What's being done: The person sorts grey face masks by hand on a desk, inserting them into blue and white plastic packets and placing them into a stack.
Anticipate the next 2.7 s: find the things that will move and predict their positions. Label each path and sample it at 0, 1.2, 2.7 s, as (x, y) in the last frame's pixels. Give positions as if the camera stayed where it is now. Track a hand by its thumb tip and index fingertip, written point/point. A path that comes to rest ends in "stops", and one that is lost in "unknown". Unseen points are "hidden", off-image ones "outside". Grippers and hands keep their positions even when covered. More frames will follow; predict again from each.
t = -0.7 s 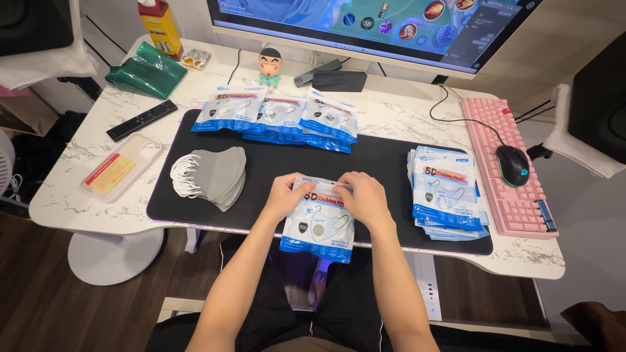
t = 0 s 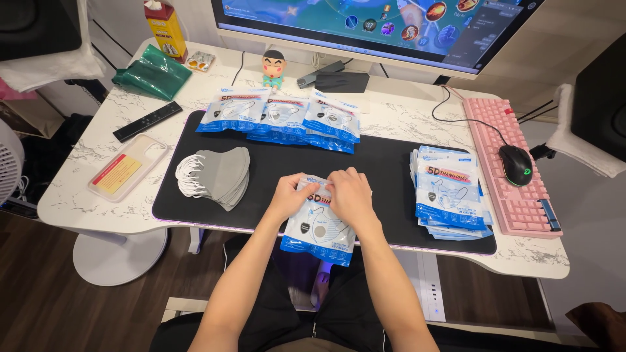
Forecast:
blue and white mask packet: (320, 221) (346, 187) (290, 103)
left hand: (320, 185)/(319, 188) (326, 207)/(313, 176) (371, 165)/(362, 150)
right hand: (328, 186)/(328, 184) (359, 190)/(363, 183) (369, 185)/(365, 181)

